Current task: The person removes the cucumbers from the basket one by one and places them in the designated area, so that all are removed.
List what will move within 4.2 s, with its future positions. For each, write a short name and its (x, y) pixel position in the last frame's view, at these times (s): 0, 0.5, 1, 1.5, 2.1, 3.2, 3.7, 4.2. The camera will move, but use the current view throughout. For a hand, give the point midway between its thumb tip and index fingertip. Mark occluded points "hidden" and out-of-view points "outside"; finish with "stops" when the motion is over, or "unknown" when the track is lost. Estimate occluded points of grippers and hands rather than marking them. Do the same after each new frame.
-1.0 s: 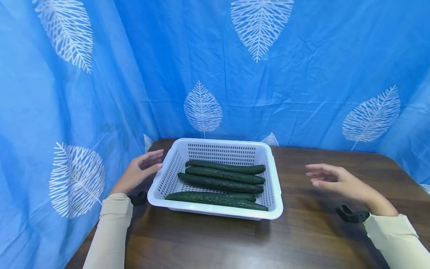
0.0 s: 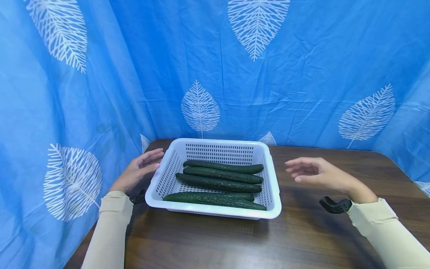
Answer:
left hand: (161, 158) (168, 159) (170, 160) stops
right hand: (293, 173) (284, 172) (273, 172) (258, 172) (241, 166) (224, 183) (218, 189) (214, 199)

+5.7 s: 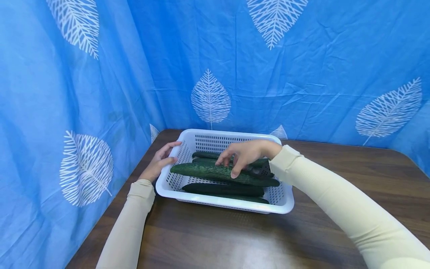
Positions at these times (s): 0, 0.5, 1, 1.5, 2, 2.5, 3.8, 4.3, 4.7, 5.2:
bumpy green cucumber: (225, 173) (231, 164) (238, 156) (249, 146) (265, 146) (285, 154) (316, 158) (325, 156) (332, 155) (334, 157)
right hand: (225, 171) (231, 161) (242, 154) (252, 146) (266, 147) (284, 155) (316, 159) (325, 157) (333, 156) (333, 157)

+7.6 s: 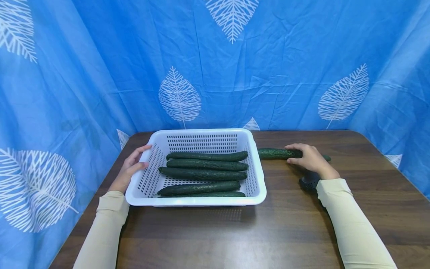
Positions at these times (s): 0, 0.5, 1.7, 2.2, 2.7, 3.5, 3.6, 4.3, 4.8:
right hand: (288, 154) (288, 149) (270, 155) (258, 155) (242, 149) (222, 144) (221, 143) (213, 144) (210, 148)

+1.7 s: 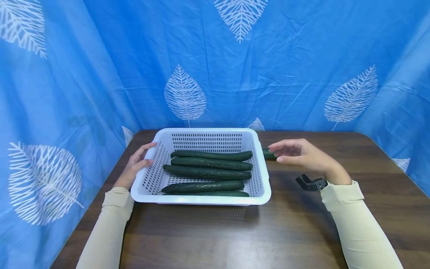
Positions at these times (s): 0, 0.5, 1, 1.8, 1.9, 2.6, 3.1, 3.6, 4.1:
right hand: (275, 155) (263, 156) (247, 149) (227, 143) (225, 143) (218, 143) (214, 147) (213, 152) (212, 156)

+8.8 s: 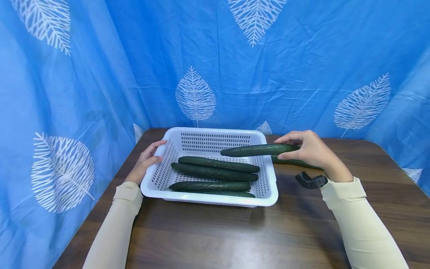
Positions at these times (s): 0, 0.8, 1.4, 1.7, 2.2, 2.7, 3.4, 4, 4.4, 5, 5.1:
smooth dark green cucumber: (274, 149) (291, 154) (299, 155) (306, 155) (317, 155) (325, 155) (312, 162) (305, 165) (302, 169) stops
right hand: (279, 151) (298, 155) (306, 155) (314, 155) (325, 155) (332, 156) (315, 162) (306, 166) (303, 169) (304, 166) (304, 165)

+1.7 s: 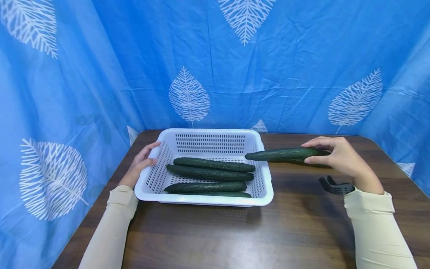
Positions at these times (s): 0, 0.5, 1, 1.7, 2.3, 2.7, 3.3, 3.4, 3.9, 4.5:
smooth dark green cucumber: (300, 153) (311, 152) (319, 152) (306, 159) (299, 163) (297, 167) stops
right hand: (308, 153) (319, 153) (326, 153) (310, 160) (301, 164) (298, 167) (299, 164) (299, 163) (292, 158) (276, 159)

